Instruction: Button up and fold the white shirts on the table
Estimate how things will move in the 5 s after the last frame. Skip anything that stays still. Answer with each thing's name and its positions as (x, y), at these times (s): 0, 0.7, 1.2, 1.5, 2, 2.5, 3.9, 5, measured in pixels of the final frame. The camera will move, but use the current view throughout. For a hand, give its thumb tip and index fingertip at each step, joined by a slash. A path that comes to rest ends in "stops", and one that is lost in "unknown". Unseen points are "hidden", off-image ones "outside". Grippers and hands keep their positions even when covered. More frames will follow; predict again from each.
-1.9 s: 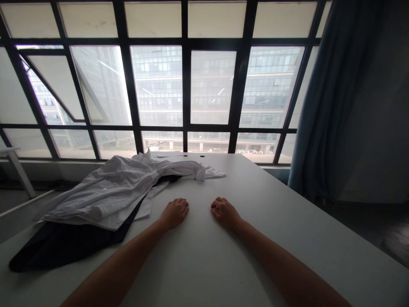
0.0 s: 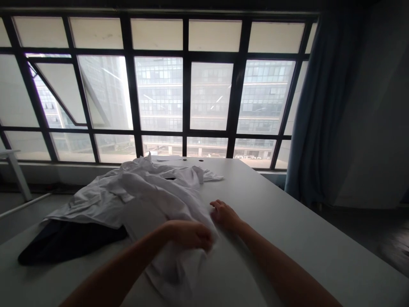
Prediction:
white button-up shirt: (167, 217) (200, 247) (218, 245) (215, 246) (208, 241) (208, 251) (197, 212) (197, 209)
left hand: (205, 240)/(203, 242) (164, 222)/(163, 211) (172, 218)/(170, 214) (168, 213)/(166, 216) (167, 193)/(165, 192) (183, 210)/(175, 216) (180, 167)/(178, 170) (178, 210)/(176, 203)
right hand: (213, 213)/(210, 207) (226, 210)/(224, 210) (260, 205)/(258, 202) (257, 205)/(260, 204) (245, 203)/(244, 197) (229, 206)/(238, 209) (212, 178)/(211, 178) (215, 221)/(217, 202)

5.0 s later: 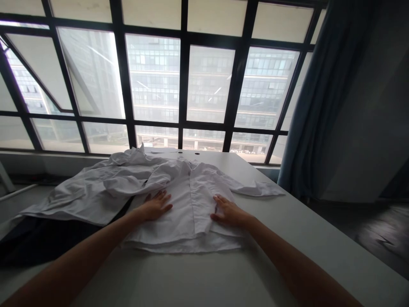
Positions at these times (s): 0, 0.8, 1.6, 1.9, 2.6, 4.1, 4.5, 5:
white button-up shirt: (192, 205) (188, 204) (192, 201) (192, 204) (189, 202) (191, 213) (193, 235) (194, 238)
left hand: (172, 205)/(170, 197) (184, 225)/(182, 227) (185, 212)/(183, 215) (180, 205)/(177, 209) (181, 210)/(180, 213) unknown
right hand: (211, 217)/(213, 197) (200, 241)/(199, 224) (215, 208)/(213, 205) (204, 212)/(216, 218) (222, 194)/(223, 192) (243, 222)/(245, 214) (244, 233)/(249, 234) (233, 211)/(235, 199)

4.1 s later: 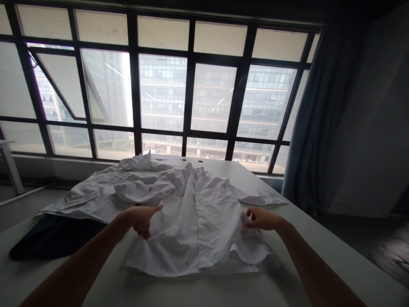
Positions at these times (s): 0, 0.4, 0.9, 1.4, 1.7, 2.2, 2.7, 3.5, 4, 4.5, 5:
white button-up shirt: (196, 217) (199, 237) (199, 241) (196, 244) (196, 248) (202, 250) (200, 227) (198, 235) stops
right hand: (246, 228)/(248, 221) (248, 238)/(253, 239) (237, 217)/(239, 205) (239, 203)/(240, 200) (224, 226)/(224, 207) (210, 218)/(213, 202) (199, 198)/(200, 197) (198, 194)/(197, 197) (197, 194)/(198, 196) (198, 195)/(198, 196) (196, 196)/(198, 199)

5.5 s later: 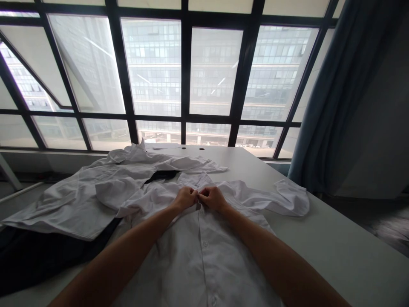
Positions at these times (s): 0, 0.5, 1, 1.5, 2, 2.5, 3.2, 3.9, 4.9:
white button-up shirt: (203, 243) (204, 243) (204, 241) (203, 229) (202, 227) (202, 229) stops
left hand: (197, 191)/(197, 201) (197, 191)/(197, 193) (197, 197)/(193, 189) (195, 187)/(195, 188) (199, 184)/(196, 189) stops
right hand: (198, 195)/(200, 199) (199, 193)/(199, 197) (201, 198)/(203, 190) (201, 189)/(197, 187) (200, 183)/(198, 183) stops

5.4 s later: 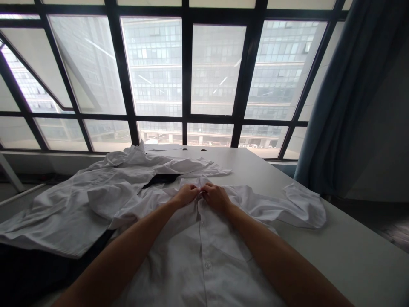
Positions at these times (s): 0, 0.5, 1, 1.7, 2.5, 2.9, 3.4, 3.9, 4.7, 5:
left hand: (200, 190)/(198, 195) (199, 190)/(198, 191) (202, 189)/(199, 192) (203, 190)/(200, 196) (200, 194)/(202, 193) (201, 192)/(203, 192) (203, 196)/(204, 198) (198, 193)/(201, 186) (199, 191)/(199, 194) (200, 194)/(202, 195)
right hand: (203, 192)/(200, 192) (205, 191)/(203, 191) (205, 190)/(202, 192) (202, 192)/(202, 193) (205, 193)/(202, 194) (208, 193)/(202, 192) (208, 194)/(204, 195) (215, 187)/(217, 187) (207, 186)/(209, 188) (206, 183)/(205, 191)

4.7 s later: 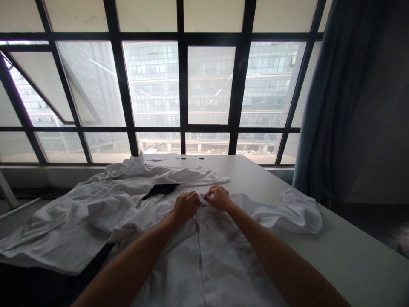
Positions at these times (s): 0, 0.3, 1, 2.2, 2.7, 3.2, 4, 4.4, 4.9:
left hand: (198, 200)/(197, 203) (199, 203)/(201, 205) (188, 200)/(194, 200) (185, 190)/(188, 189) (195, 204)/(190, 208) (184, 197)/(186, 200) (185, 187)/(186, 189) (195, 197)/(197, 188) (192, 189)/(192, 190)
right hand: (205, 195)/(207, 197) (204, 192)/(204, 201) (205, 200)/(196, 200) (203, 193)/(207, 199) (197, 198)/(199, 203) (214, 194)/(210, 194) (208, 194)/(210, 190) (210, 196)/(207, 187) (215, 199)/(207, 188)

